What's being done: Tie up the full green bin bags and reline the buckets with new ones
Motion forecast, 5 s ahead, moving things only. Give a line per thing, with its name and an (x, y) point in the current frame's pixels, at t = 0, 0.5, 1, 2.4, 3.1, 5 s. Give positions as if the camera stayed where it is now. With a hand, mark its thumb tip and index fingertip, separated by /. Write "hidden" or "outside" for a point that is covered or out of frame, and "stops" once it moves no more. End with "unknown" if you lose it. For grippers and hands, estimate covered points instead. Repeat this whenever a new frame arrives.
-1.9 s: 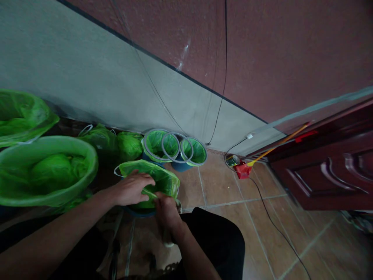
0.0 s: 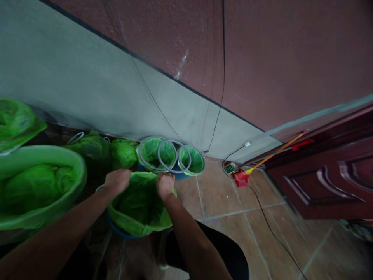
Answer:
full green drawstring bin bag: (140, 203) (139, 201) (138, 201) (151, 204) (152, 205) (149, 207)
right hand: (160, 177)/(158, 178) (164, 179)/(164, 175) (171, 191)/(172, 191) (169, 166)/(167, 170) (175, 175)/(169, 172) (154, 192)/(154, 191)

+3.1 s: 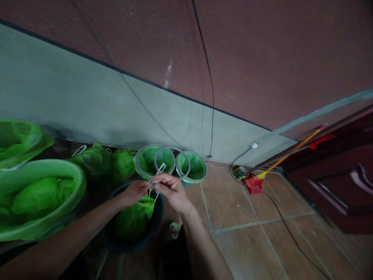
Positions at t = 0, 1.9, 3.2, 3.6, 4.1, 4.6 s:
right hand: (155, 184)/(152, 181) (144, 202)/(145, 201) (160, 196)/(157, 197) (153, 188)/(153, 195) unknown

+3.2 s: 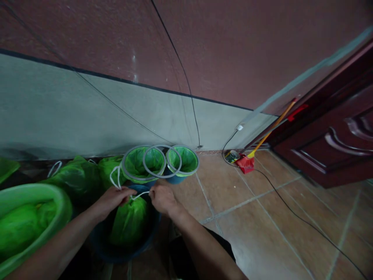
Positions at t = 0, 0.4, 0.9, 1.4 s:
left hand: (136, 191)/(128, 201) (142, 193)/(139, 196) (142, 198)/(143, 199) (142, 195)/(139, 194)
right hand: (152, 197)/(150, 199) (142, 192)/(144, 199) unknown

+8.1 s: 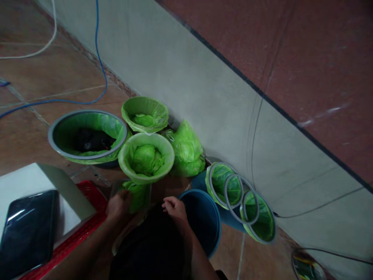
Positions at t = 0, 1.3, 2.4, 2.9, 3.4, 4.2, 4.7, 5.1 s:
new empty green bin bag: (136, 194) (147, 198) hidden (209, 224) (261, 251) (277, 279) (270, 256) (272, 247)
bundle of spare green bin bags: (127, 189) hidden hidden hidden (188, 248) hidden hidden hidden
right hand: (163, 201)/(162, 202) (173, 192)/(171, 193) unknown

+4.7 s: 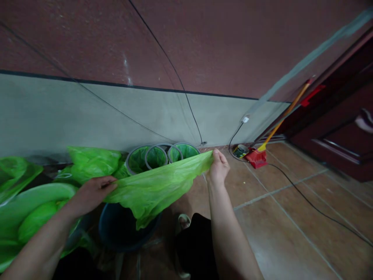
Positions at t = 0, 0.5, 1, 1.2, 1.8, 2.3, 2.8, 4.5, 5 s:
new empty green bin bag: (154, 189) (150, 184) (154, 185) (151, 182) (153, 200) (161, 191) (169, 182) (153, 177) (151, 177)
left hand: (121, 185)/(120, 188) (84, 154)/(109, 165) (108, 173)/(103, 167) (99, 166)/(90, 166) (142, 176)/(142, 176) (148, 184)/(147, 189) (124, 175)/(124, 175) (81, 170)/(77, 166) (80, 162)/(72, 162)
right hand: (215, 150)/(213, 150) (213, 152)/(213, 158) (214, 157)/(215, 159) (215, 155)/(214, 159) (140, 173)/(141, 169) (181, 151)/(179, 154) (222, 148)/(219, 152) (214, 148)/(213, 151) (208, 151)/(207, 155)

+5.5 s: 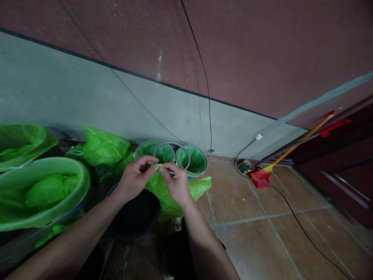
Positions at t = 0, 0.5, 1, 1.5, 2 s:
new empty green bin bag: (169, 194) (183, 184) (188, 181) (175, 175) (167, 168)
left hand: (159, 167)/(158, 162) (158, 181)/(164, 182) (142, 169)/(142, 171) (127, 163)/(127, 161) unknown
right hand: (159, 168)/(156, 168) (228, 157)/(224, 158) (262, 168)/(258, 169) (243, 167)/(240, 170) (239, 166)/(239, 171)

